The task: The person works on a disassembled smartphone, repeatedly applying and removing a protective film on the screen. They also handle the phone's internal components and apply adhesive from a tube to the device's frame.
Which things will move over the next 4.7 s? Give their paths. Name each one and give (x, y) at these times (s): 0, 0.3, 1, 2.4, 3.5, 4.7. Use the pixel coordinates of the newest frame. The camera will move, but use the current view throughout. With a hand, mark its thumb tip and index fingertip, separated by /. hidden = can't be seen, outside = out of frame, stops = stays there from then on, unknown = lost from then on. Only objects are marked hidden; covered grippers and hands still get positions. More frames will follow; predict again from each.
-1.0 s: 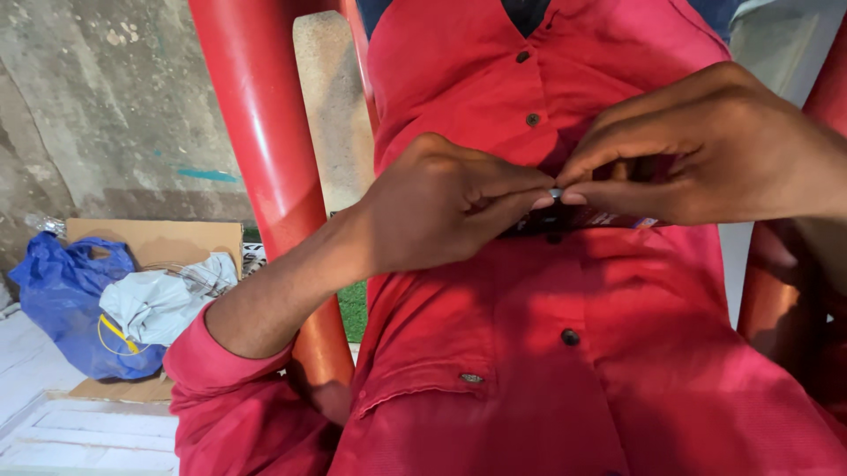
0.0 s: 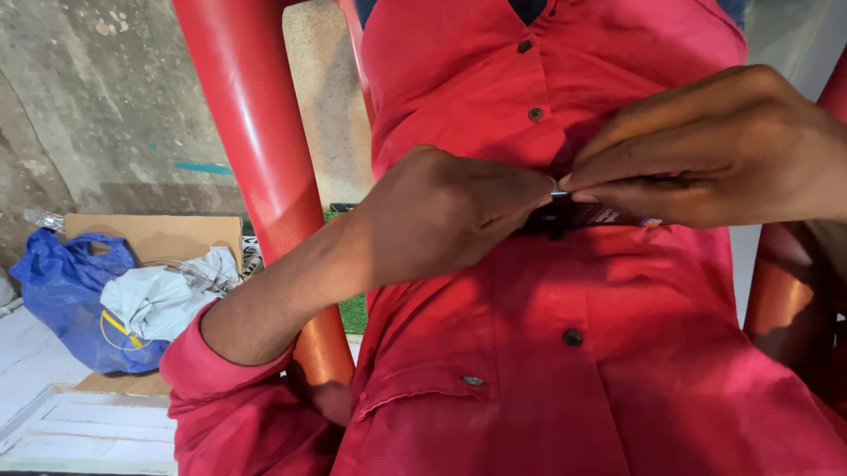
disassembled smartphone: (585, 212) (579, 209) (601, 127) hidden hidden hidden
left hand: (529, 212)/(544, 192) (529, 202)/(544, 184) (483, 94)/(506, 97) unknown
right hand: (599, 200)/(580, 174) (605, 197)/(571, 177) (741, 195)/(654, 86) unknown

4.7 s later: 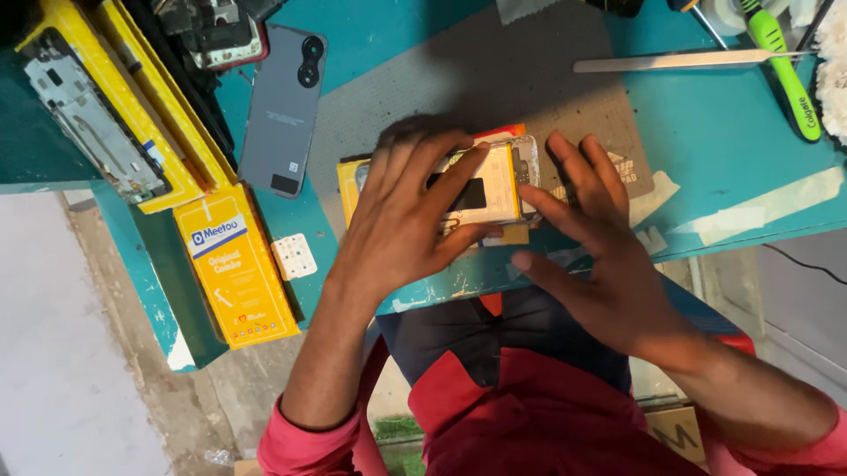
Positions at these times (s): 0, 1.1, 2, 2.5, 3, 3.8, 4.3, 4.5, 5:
disassembled smartphone: (453, 185) (451, 187) (442, 200) (439, 199) (441, 198) (445, 190) (445, 193) (439, 197) (437, 198)
blue and black adhesive tube: hidden hidden hidden hidden outside (624, 106) (595, 125) (571, 117) (544, 139)
right hand: (518, 268)/(518, 197) (529, 257)/(519, 194) (537, 261)/(514, 203) unknown

